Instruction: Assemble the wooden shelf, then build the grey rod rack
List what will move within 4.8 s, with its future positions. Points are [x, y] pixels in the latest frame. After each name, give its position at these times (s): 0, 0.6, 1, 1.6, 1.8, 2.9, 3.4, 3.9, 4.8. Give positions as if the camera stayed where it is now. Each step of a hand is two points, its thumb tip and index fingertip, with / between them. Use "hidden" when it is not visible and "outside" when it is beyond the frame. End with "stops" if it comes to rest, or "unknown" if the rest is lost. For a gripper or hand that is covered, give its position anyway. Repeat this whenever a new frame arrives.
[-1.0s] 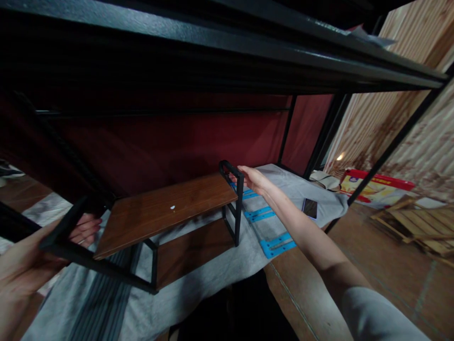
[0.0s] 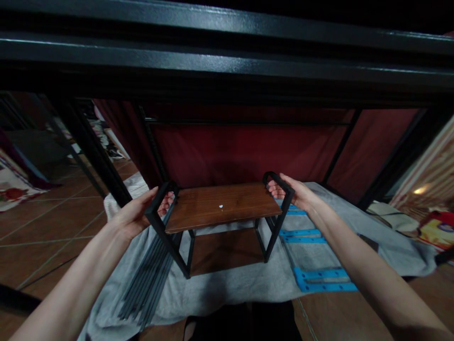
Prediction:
wooden shelf with black metal frame: [222, 216] [222, 214] [220, 213] [222, 215] [222, 215] [280, 205] outside outside [397, 317]
right hand: [280, 175]/[270, 184] [281, 174]/[273, 184] [281, 173]/[273, 183] [277, 175]/[273, 180] [277, 175]/[273, 179] [422, 155]/[407, 162] outside unknown

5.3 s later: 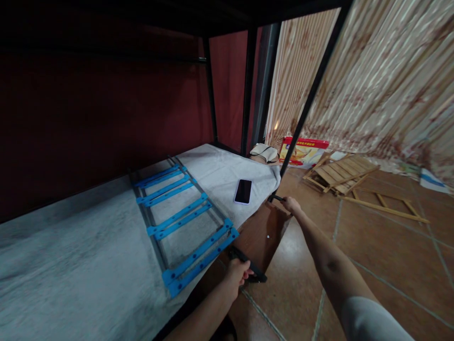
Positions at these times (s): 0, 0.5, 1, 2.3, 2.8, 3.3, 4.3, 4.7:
wooden shelf with black metal frame: [265, 239] [265, 238] [266, 238] [257, 242] stops
grey ladder frame with blue crossbars: [177, 214] [177, 214] [177, 214] [177, 214] [176, 213] [122, 247] outside outside
right hand: [281, 202]/[281, 204] [284, 204]/[284, 202] [294, 216]/[303, 214] [225, 221]/[226, 211] [217, 213]/[220, 213] [178, 256]/[187, 253] outside/[108, 329] [89, 339]/[107, 326]

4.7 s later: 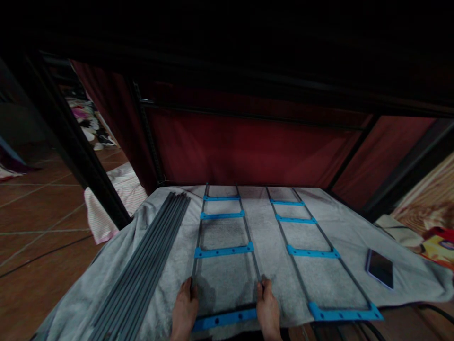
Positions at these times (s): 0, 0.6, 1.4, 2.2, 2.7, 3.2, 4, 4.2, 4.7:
grey metal rod: hidden hidden hidden hidden [172, 246] [227, 248] [284, 243] [296, 201] [280, 156]
left hand: [192, 287]/[192, 279] [191, 282]/[191, 273] [191, 290]/[192, 276] [155, 294]/[159, 284] [160, 289]/[159, 284] [202, 310]/[203, 300] [198, 248]/[198, 240] [197, 242]/[198, 236] [201, 245]/[199, 234]
right hand: [261, 284]/[259, 283] [259, 281]/[257, 280] [259, 290]/[260, 279] [272, 293]/[268, 282] [273, 294]/[268, 282] [276, 292]/[269, 281] [282, 234]/[284, 240] [281, 202]/[281, 211] [255, 181]/[255, 191]

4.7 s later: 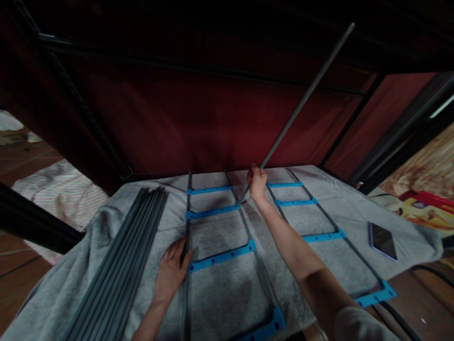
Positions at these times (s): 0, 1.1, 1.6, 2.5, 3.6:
grey metal rod: [287, 126] [248, 113] [242, 117] hidden [244, 137]
right hand: [253, 164]/[254, 177] [233, 160]/[237, 173] [230, 161]/[237, 171] unknown

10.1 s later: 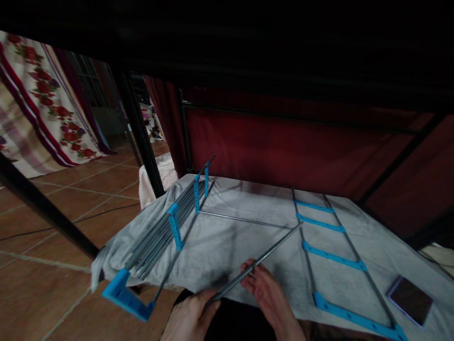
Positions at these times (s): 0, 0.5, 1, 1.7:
grey ladder frame with blue crossbars: [175, 227] [174, 227] [170, 227] [149, 259]
grey metal rod: [247, 221] [247, 221] [249, 221] [248, 240]
grey metal rod: [255, 264] [325, 259] [328, 263] [277, 220]
left hand: [218, 305]/[222, 299] [202, 217]/[193, 212] [200, 209]/[199, 206] [189, 227]/[187, 226]
right hand: [258, 269]/[250, 263] [315, 256]/[312, 256] [318, 258]/[315, 258] [266, 217]/[267, 218]

